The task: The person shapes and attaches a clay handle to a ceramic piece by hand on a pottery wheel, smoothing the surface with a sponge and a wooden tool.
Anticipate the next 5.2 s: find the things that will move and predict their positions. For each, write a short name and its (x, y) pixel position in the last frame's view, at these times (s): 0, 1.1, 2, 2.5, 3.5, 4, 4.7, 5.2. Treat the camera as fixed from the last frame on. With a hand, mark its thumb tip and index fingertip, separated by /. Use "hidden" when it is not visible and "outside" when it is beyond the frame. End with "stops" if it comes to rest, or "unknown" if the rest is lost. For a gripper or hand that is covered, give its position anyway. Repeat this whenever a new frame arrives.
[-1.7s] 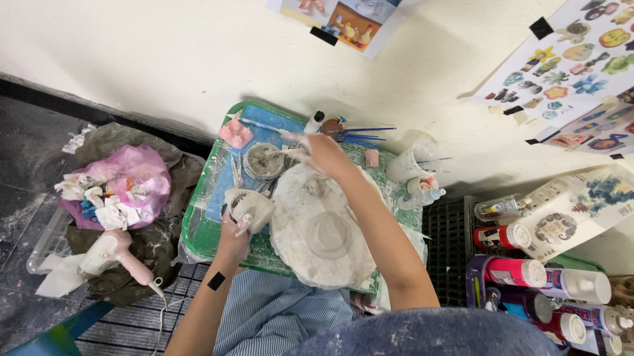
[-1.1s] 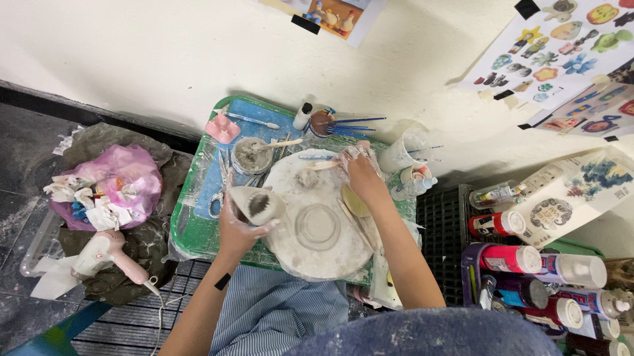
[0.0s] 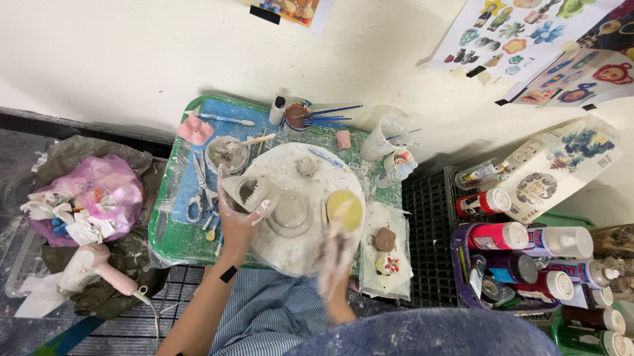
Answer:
gray clay shark head: (249, 192) (189, 161) (188, 161) (189, 159) (199, 161) (189, 163) (192, 163) (185, 167)
flat wooden spatula tool: hidden (199, 145) (183, 123) (191, 134) (208, 144) (202, 139) (209, 149) (203, 138)
left hand: (269, 202)/(224, 167) (177, 164)/(183, 152) (175, 162)/(180, 150) (174, 162)/(177, 150) (180, 162)/(198, 151) (172, 164)/(185, 153) (172, 165)/(187, 153) (167, 170)/(182, 156)
right hand: (334, 236)/(330, 234) (252, 151)/(253, 152) (239, 151)/(234, 145) (242, 153)/(242, 153) (236, 154)/(238, 162) (238, 153)/(240, 155) (234, 158)/(237, 159) (239, 150)/(237, 154)

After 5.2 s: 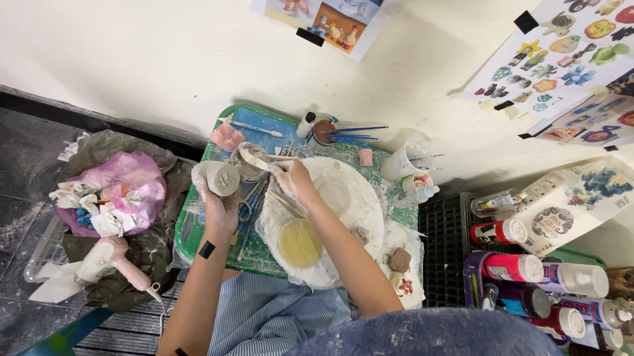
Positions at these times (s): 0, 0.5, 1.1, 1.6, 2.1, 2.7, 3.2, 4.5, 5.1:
gray clay shark head: (217, 178) (205, 170) (210, 172) (224, 181) (268, 200) (287, 209) (290, 211) (300, 215) (312, 220)
flat wooden spatula tool: (260, 163) (252, 174) (257, 171) (268, 179) (293, 224) (308, 229) (316, 224) (324, 234) (337, 246)
left hand: (200, 180)/(215, 167) (183, 175)/(202, 159) (191, 175)/(207, 161) (202, 183)/(222, 169) (249, 202)/(276, 189) (267, 207)/(292, 196) (276, 208)/(295, 197) (289, 216)/(303, 207) (293, 213)/(322, 213)
right hand: (272, 167)/(268, 171) (261, 175)/(269, 180) (268, 173)/(268, 180) (286, 200)/(289, 190) (304, 266)/(307, 244) (325, 259)/(326, 247) (329, 258)/(331, 247) (325, 268)/(329, 252) (350, 271)/(359, 261)

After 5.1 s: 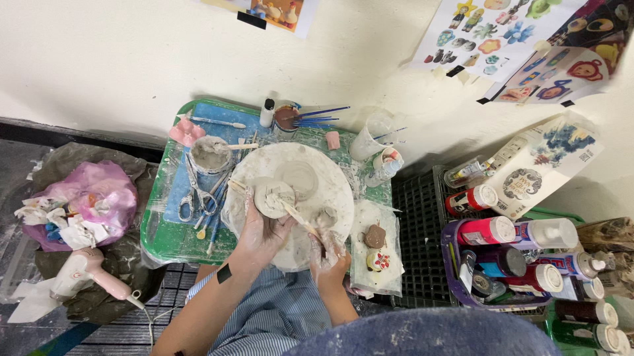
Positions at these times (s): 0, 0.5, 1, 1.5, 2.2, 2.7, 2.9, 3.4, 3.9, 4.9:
gray clay shark head: (272, 197) (274, 199) (279, 201) (274, 197) (255, 174) (279, 186) (287, 192) (300, 201) (308, 213) (305, 218)
flat wooden spatula tool: (301, 220) (314, 217) (306, 214) (349, 202) (358, 202) (353, 202) (350, 214) (333, 231) (332, 236) hidden
left hand: (252, 192)/(282, 189) (252, 192)/(281, 188) (256, 192)/(284, 190) (256, 188)/(278, 186) (273, 181)/(257, 160) (298, 203)/(268, 165) (308, 209)/(272, 165) (310, 224)/(287, 167) (311, 238)/(296, 177) (289, 246)/(270, 203)
right hand: (316, 242)/(324, 231) (346, 246)/(341, 235) (318, 227)/(316, 216) (359, 220)/(360, 207) (363, 221)/(366, 209) (356, 216)/(360, 203) (348, 227)/(354, 217) (337, 239)/(333, 232) (336, 241)/(332, 234) (291, 235)/(329, 195)

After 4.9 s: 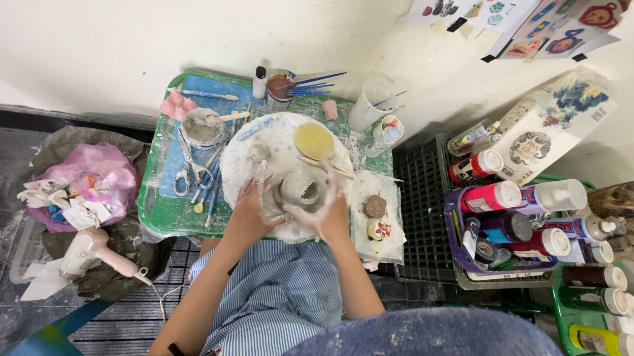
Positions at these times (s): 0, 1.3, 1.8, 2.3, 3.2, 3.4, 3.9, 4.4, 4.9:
left hand: (288, 219)/(266, 175) (292, 225)/(267, 179) (299, 246)/(281, 200) (286, 215)/(270, 179) (274, 227)/(261, 176) (276, 226)/(263, 173) (281, 230)/(267, 181) (280, 229)/(264, 183) (286, 224)/(272, 182)
right hand: (288, 207)/(325, 164) (287, 202)/(301, 170) (336, 181)/(326, 160) (287, 195)/(305, 161) (297, 206)/(316, 153) (291, 200)/(311, 159) (298, 202)/(308, 158) (293, 207)/(314, 152) (294, 191)/(303, 171)

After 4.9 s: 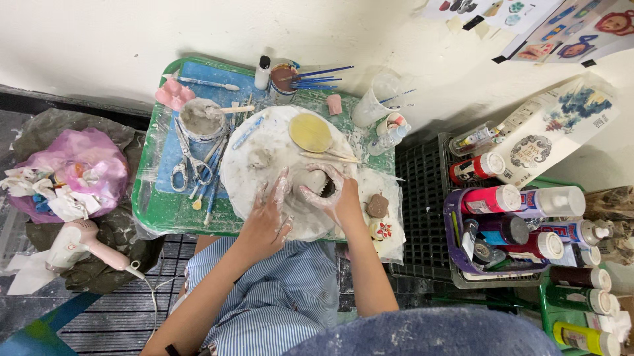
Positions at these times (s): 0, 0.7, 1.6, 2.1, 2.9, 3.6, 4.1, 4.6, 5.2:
gray clay shark head: (315, 182) (313, 184) (300, 185) (291, 186) (283, 149) (283, 147) (277, 162) (275, 172) (279, 177)
thin wooden modeling stick: (329, 157) (329, 157) (329, 157) (329, 157) (329, 157) (329, 157) (329, 157) (285, 179) (229, 206)
short pointed wooden tool: (340, 155) (340, 155) (340, 155) (340, 155) hidden hidden hidden hidden (314, 189)
left hand: (291, 223)/(280, 180) (283, 214)/(273, 183) (301, 241)/(274, 193) (274, 226)/(252, 181) (286, 195)/(255, 152) (245, 187)/(228, 150) (241, 180)/(228, 147) (258, 204)/(239, 172) (240, 209)/(232, 184)
right hand: (302, 190)/(311, 170) (357, 180)/(363, 157) (339, 215)/(344, 192) (335, 219)/(350, 197) (350, 178)/(349, 168) (337, 188)/(337, 176) (293, 198)/(303, 158) (291, 220)/(309, 177) (321, 202)/(334, 179)

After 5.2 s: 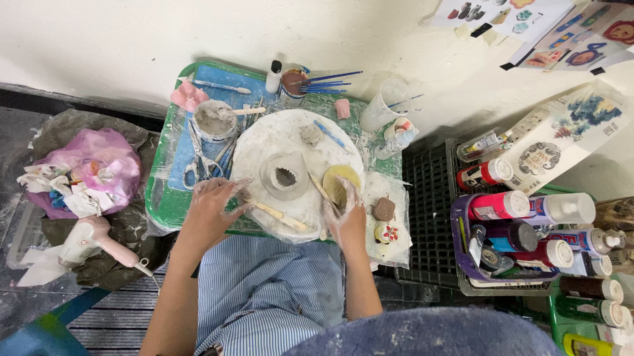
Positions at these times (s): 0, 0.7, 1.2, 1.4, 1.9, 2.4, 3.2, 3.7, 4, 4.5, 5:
gray clay shark head: (286, 174) (286, 174) (286, 174) (286, 174) (286, 174) (286, 174) (286, 174) (286, 174) (286, 174) (286, 174) (304, 191)
thin wooden modeling stick: (241, 197) (243, 204) (308, 215) (358, 208) (319, 203) (316, 203) (316, 204) (323, 202) (318, 199) (312, 200) (353, 207)
short pointed wooden tool: (321, 190) (330, 161) (318, 154) stops
left hand: (248, 208)/(240, 183) (226, 204)/(221, 181) (284, 217)/(278, 192) (270, 208)/(261, 183) (257, 189)/(245, 162) (257, 194)/(243, 167) (261, 188)/(248, 157) (259, 186)/(247, 156) (259, 186)/(248, 156) (258, 187)/(243, 157) (271, 196)/(262, 170)
right hand: (328, 204)/(340, 181) (338, 173)/(339, 161) (322, 222)/(311, 204) (348, 212)/(345, 211) (331, 212)/(324, 198) (325, 218)/(322, 204) (332, 205)/(332, 199) (348, 208)/(345, 200) (338, 197)/(334, 192) (327, 199)/(323, 191) (356, 221)/(362, 213)

